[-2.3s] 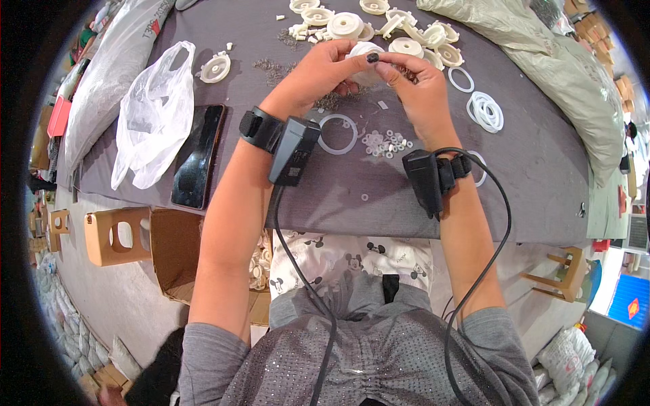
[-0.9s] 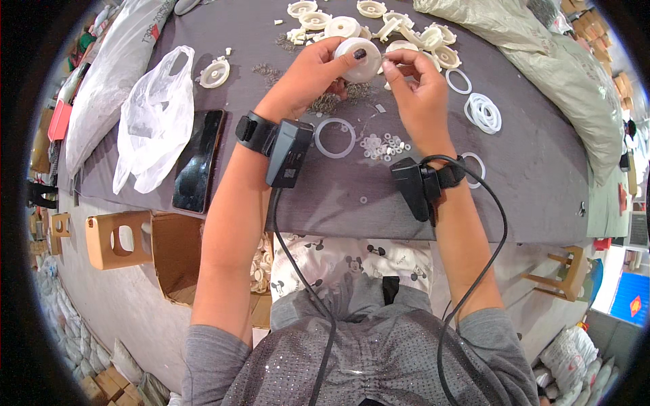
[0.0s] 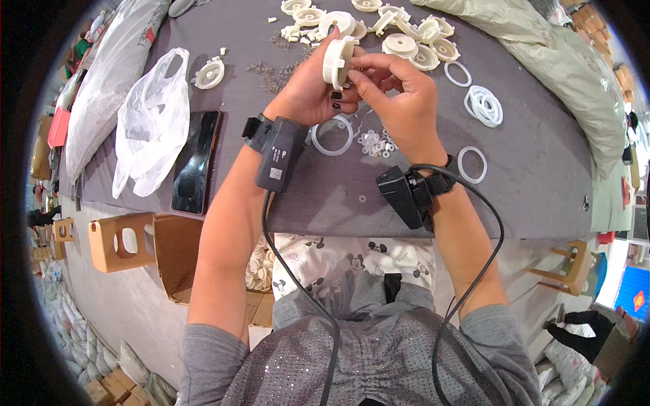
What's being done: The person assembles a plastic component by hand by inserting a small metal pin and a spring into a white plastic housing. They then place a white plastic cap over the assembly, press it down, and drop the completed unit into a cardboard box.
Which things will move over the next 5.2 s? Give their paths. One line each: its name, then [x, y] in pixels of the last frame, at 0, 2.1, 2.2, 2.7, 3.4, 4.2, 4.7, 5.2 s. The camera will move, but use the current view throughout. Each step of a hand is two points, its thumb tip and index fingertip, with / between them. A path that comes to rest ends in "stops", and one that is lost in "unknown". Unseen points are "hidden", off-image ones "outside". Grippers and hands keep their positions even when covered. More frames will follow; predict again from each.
round white plastic housing: [338, 62] [344, 44] [347, 45] [362, 50] [377, 51] [380, 45] [383, 46] [374, 51]
left hand: [331, 30]/[361, 61] [338, 46]/[346, 32] [341, 47]/[348, 34] [354, 49]/[362, 34] [375, 67]/[377, 45] [372, 55]/[378, 37] [379, 63]/[381, 41] [379, 69]/[379, 46]
right hand: [356, 82]/[356, 64] [384, 80]/[386, 74] [384, 67]/[381, 63] [380, 64]/[375, 57] [387, 61]/[396, 52] [390, 58]/[396, 36] [390, 59]/[386, 53] [389, 61]/[384, 55]

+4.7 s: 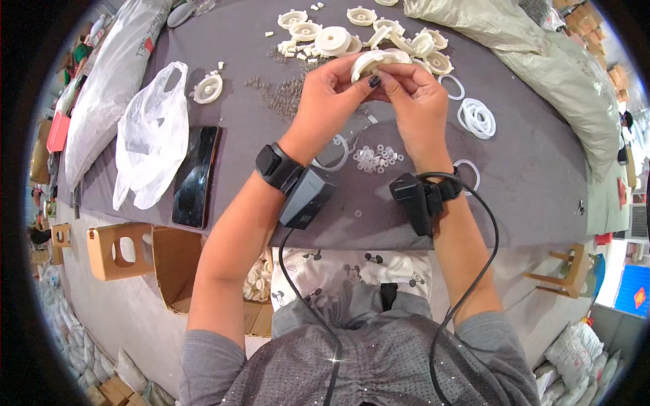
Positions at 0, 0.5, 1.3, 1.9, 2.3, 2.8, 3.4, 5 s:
round white plastic housing: [377, 63] [367, 67] [365, 67] [365, 68] [365, 70] [366, 72] [361, 70] [351, 69]
left hand: [372, 80]/[374, 58] [373, 86]/[372, 62] [374, 84]/[370, 62] [371, 86]/[370, 64] [371, 88]/[369, 65] [369, 88]/[366, 68] [372, 87]/[367, 61] [343, 78]/[350, 63]

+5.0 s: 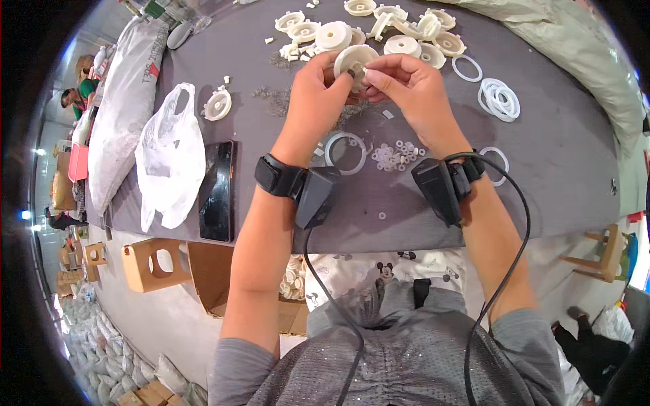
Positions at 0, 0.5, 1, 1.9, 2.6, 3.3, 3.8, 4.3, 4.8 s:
round white plastic housing: [355, 64] [357, 56] [364, 56] [373, 67] [329, 51] [358, 85] [358, 93] [346, 99] [348, 103]
small translucent washer: hidden hidden hidden hidden [401, 140] [389, 111] [376, 85] [369, 93] [368, 94]
left hand: [349, 75]/[354, 58] [345, 65]/[346, 52] [357, 72]/[359, 53] [372, 81]/[366, 69] [322, 56]/[324, 45] [355, 86]/[368, 59] [347, 93]/[366, 64] [343, 98]/[354, 65] [341, 101]/[356, 63]
right hand: [374, 74]/[369, 68] [374, 76]/[369, 68] [380, 71]/[378, 63] [381, 76]/[392, 67] [409, 137]/[408, 130] [403, 87]/[399, 87] [390, 86]/[382, 83] [380, 98]/[370, 91] [379, 102]/[370, 97]

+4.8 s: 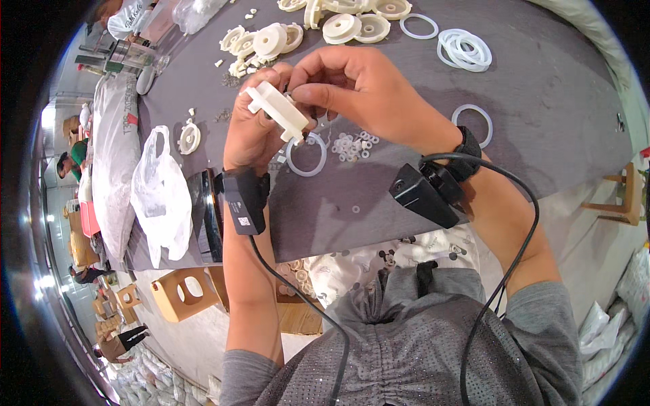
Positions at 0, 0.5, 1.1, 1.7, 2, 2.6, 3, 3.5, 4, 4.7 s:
round white plastic housing: [278, 110] [281, 113] [260, 114] [273, 119] [268, 125] [257, 130] [266, 130] [271, 134] [269, 145] [260, 139]
small translucent washer: [288, 95] [289, 97] [287, 91] [284, 101] [281, 105] [275, 111] [277, 107] [279, 112] [277, 115] [275, 120]
left hand: [266, 111]/[277, 66] [267, 113]/[282, 77] [252, 121]/[258, 72] [271, 122]/[271, 73] [276, 113]/[267, 77] [231, 110]/[244, 81] [262, 128]/[263, 87] [277, 125]/[270, 90] [273, 128]/[267, 95] [263, 129]/[254, 99]
right hand: [299, 99]/[294, 97] [298, 100]/[299, 98] [302, 97]/[299, 89] [298, 106]/[291, 104] [294, 113]/[291, 105] [292, 112]/[291, 101] [291, 109]/[293, 105] [292, 112]/[291, 108] [298, 125]/[293, 111] [288, 136]/[293, 113]

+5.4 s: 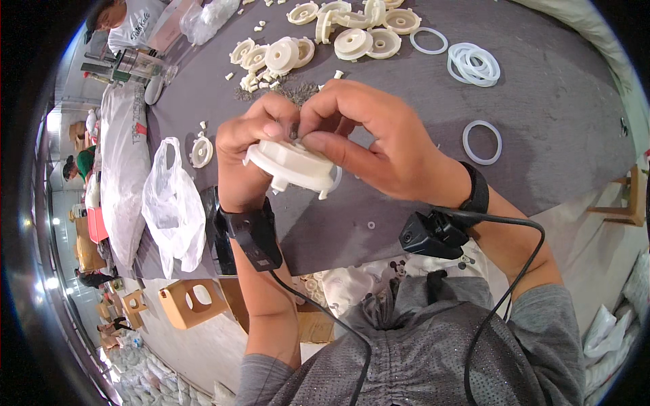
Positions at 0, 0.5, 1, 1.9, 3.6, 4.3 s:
round white plastic housing: [291, 165] [287, 189] [280, 193] [280, 95] [211, 127] [211, 127]
left hand: [290, 152]/[278, 125] [284, 174]/[273, 154] [268, 186]/[256, 165] [272, 91]/[283, 71] [283, 191]/[290, 202] [289, 198]/[295, 199]
right hand: [311, 147]/[312, 129] [321, 169]/[313, 157] [316, 176]/[317, 160] [363, 59]/[359, 62] [356, 94]/[360, 88] [354, 77]/[354, 68]

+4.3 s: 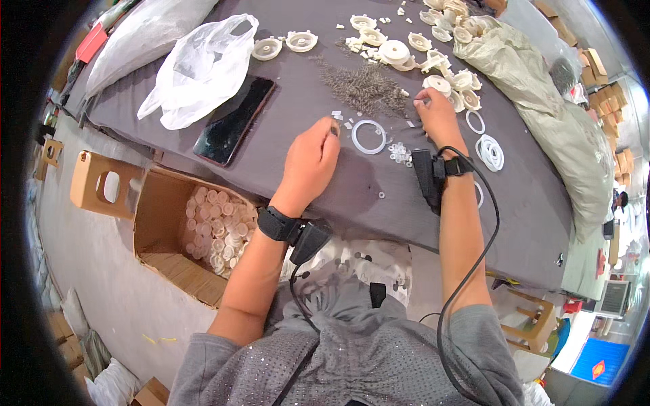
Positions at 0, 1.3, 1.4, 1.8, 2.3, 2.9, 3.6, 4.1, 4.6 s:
round white plastic housing: [437, 85] [435, 88] [438, 87] [408, 81] [362, 135] [367, 162] [344, 136] [362, 118] [351, 125]
left hand: [329, 136]/[330, 141] [352, 151]/[338, 158] [351, 152]/[339, 157] [352, 145]/[341, 103] [338, 136]/[335, 134] [350, 152]/[343, 149] [331, 134]/[322, 126] [354, 130]/[352, 112] [346, 140]/[343, 121]
right hand: [416, 104]/[419, 100] [427, 97]/[442, 87] [431, 94]/[448, 85] [412, 93]/[417, 74] [404, 102]/[405, 101] [377, 122]/[382, 113] [386, 117]/[390, 112] [370, 131]/[371, 121] [366, 144]/[365, 133]

